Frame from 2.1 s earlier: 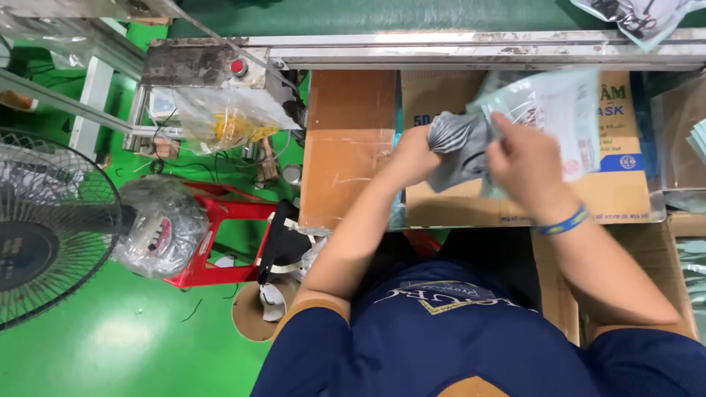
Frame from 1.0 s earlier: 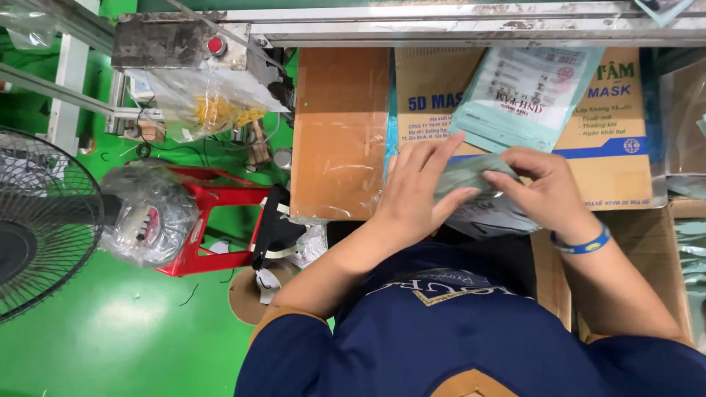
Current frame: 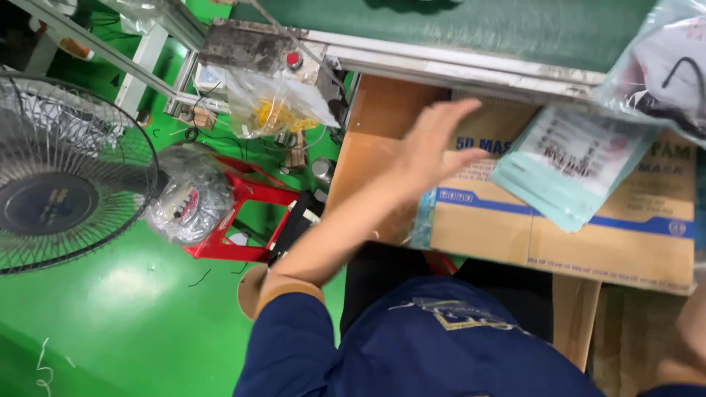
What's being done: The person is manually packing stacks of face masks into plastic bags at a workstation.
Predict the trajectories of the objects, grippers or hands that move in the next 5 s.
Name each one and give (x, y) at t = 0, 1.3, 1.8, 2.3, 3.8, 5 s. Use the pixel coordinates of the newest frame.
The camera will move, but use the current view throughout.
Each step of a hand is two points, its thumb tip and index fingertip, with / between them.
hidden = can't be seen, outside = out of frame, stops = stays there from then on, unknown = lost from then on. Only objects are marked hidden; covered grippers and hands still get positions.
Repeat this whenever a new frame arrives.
first stack of grey face masks: (667, 77) (693, 100) stops
first teal plastic mask bag: (662, 68) (685, 97) stops
second stack of grey face masks: hidden (495, 182) (461, 222) (478, 235) (504, 207) (490, 280)
second teal plastic mask bag: (574, 160) (574, 160) (574, 160) (574, 160) (571, 203) (494, 275)
left hand: (482, 153)/(474, 100) (463, 187)/(443, 114) (446, 249)/(464, 184) (452, 231)/(462, 206) (483, 201)/(499, 179) (483, 259)/(480, 254)
right hand: (638, 165)/(639, 152) (494, 217)/(500, 188) (465, 243)/(474, 199) (472, 237)/(473, 219) (564, 199)/(548, 180) (524, 264)/(513, 249)

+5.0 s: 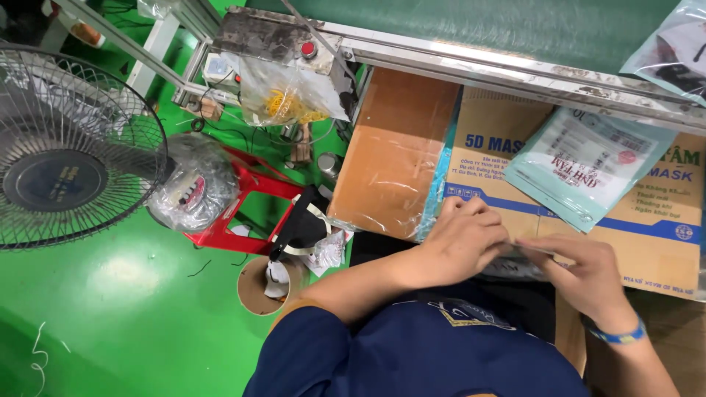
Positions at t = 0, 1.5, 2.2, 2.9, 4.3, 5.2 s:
second stack of grey face masks: (510, 268) outside stops
second teal plastic mask bag: (513, 262) outside stops
third stack of grey face masks: hidden outside outside outside (496, 207) (532, 227)
left hand: (501, 248)/(498, 243) (505, 231)/(506, 222) (507, 233)/(514, 219) outside (475, 218)/(484, 181) (498, 267)/(514, 196)

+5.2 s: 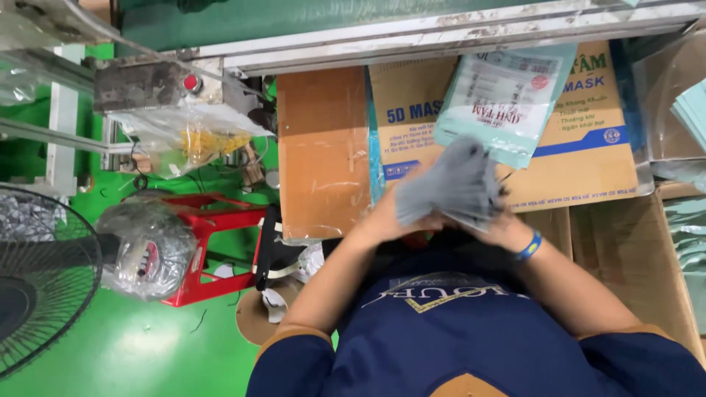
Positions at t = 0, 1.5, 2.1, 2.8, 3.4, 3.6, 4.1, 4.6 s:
third stack of grey face masks: (455, 185) (435, 167) (465, 201) (453, 246) (467, 241) (465, 242) (471, 239) (477, 255)
third teal plastic mask bag: (505, 99) (501, 115) (463, 199) (462, 228) (475, 228) (474, 229) (478, 226) (471, 233)
left hand: (442, 230)/(435, 159) (411, 158)/(425, 132) (453, 211)/(468, 204) (440, 218)/(433, 211) (454, 231)/(444, 210) (449, 229)/(443, 220) (448, 226)/(440, 213) (422, 217)/(417, 206)
right hand: (453, 210)/(449, 184) (470, 144)/(461, 123) (432, 251)/(408, 223) (471, 210)/(463, 199) (485, 218)/(477, 206) (483, 220)/(470, 208) (491, 214)/(486, 205) (499, 196)/(494, 184)

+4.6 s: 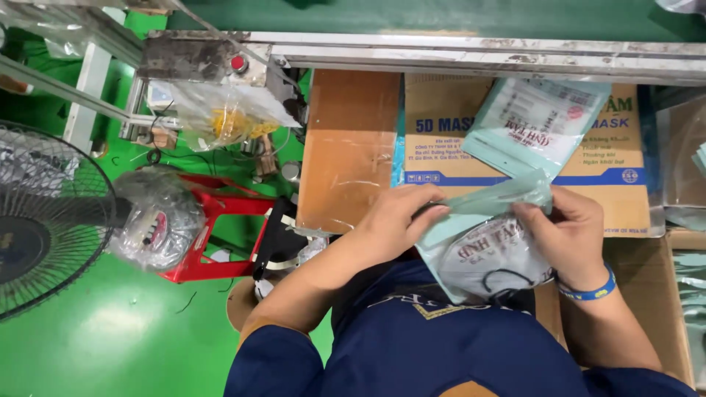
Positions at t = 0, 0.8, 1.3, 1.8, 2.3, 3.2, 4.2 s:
third stack of grey face masks: (493, 259) (487, 237) (527, 179) outside outside hidden hidden
third teal plastic mask bag: (488, 239) (489, 228) (528, 157) outside outside hidden hidden
fourth stack of grey face masks: hidden hidden outside outside (469, 32) (419, 180) (424, 213)
left hand: (447, 213)/(443, 203) (467, 218)/(463, 210) (456, 137)/(452, 112) outside (466, 104)/(446, 46) (406, 198)/(404, 158) (409, 200)/(416, 181)
right hand: (521, 206)/(517, 194) (497, 216)/(493, 207) (567, 135)/(575, 144) (582, 54)/(593, 26) (450, 128)/(456, 117) (434, 209)/(432, 165) (507, 171)/(505, 152)

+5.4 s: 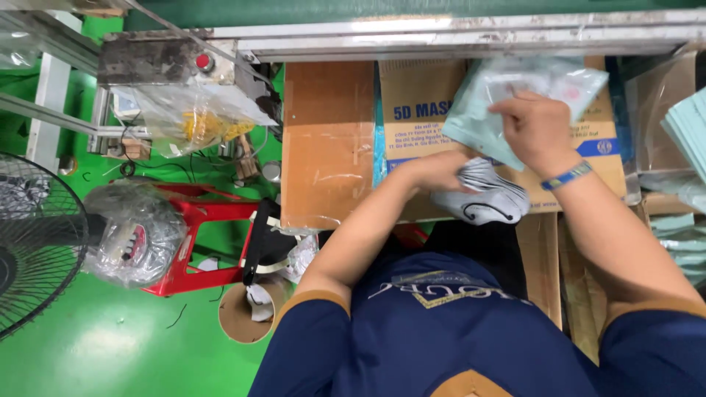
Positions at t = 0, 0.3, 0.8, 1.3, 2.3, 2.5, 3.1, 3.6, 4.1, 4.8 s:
fourth stack of grey face masks: (483, 193) (458, 157) (470, 145) (486, 219) (481, 233) (521, 155) outside outside hidden hidden
fourth teal plastic mask bag: (524, 107) (507, 147) (486, 130) (482, 207) (483, 224) (525, 128) outside outside hidden hidden
fifth stack of grey face masks: hidden hidden hidden hidden hidden outside outside (411, 89) (414, 133) (408, 173)
left hand: (473, 197)/(484, 174) (437, 156)/(448, 136) (446, 170)/(457, 163) (454, 187)/(451, 162) (459, 205)/(448, 198) (449, 118)/(437, 108) outside (410, 107)/(394, 59) (374, 156)/(364, 103) (399, 171)/(409, 147)
right hand: (507, 115)/(493, 112) (506, 132)/(496, 119) (458, 175)/(459, 138) (483, 181)/(482, 175) (530, 189)/(526, 183) (555, 105)/(561, 122) (479, 55)/(490, 23) (423, 123)/(429, 100) (446, 126)/(453, 119) (414, 158)/(420, 145)

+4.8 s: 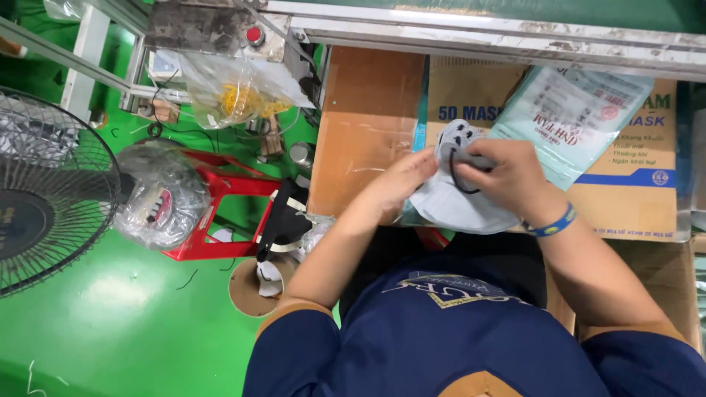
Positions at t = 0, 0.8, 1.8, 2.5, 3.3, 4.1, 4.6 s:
fifth stack of grey face masks: (461, 182) (443, 186) (500, 192) (485, 160) (513, 242) (554, 143) (654, 7)
fifth teal plastic mask bag: (568, 119) (568, 119) (561, 102) (548, 156) (509, 235) (564, 125) (632, 21)
left hand: (444, 177)/(456, 153) (432, 192)/(436, 150) (492, 194)/(512, 141) (479, 161)/(490, 143) (500, 238)/(509, 218) (529, 112)/(520, 104) (510, 126)/(493, 95)
right hand: (463, 166)/(471, 154) (453, 190)/(455, 147) (528, 157)/(532, 153) (543, 149)/(530, 138) (510, 213)/(515, 169) (699, 155)/(684, 152) (594, 142)/(639, 127)

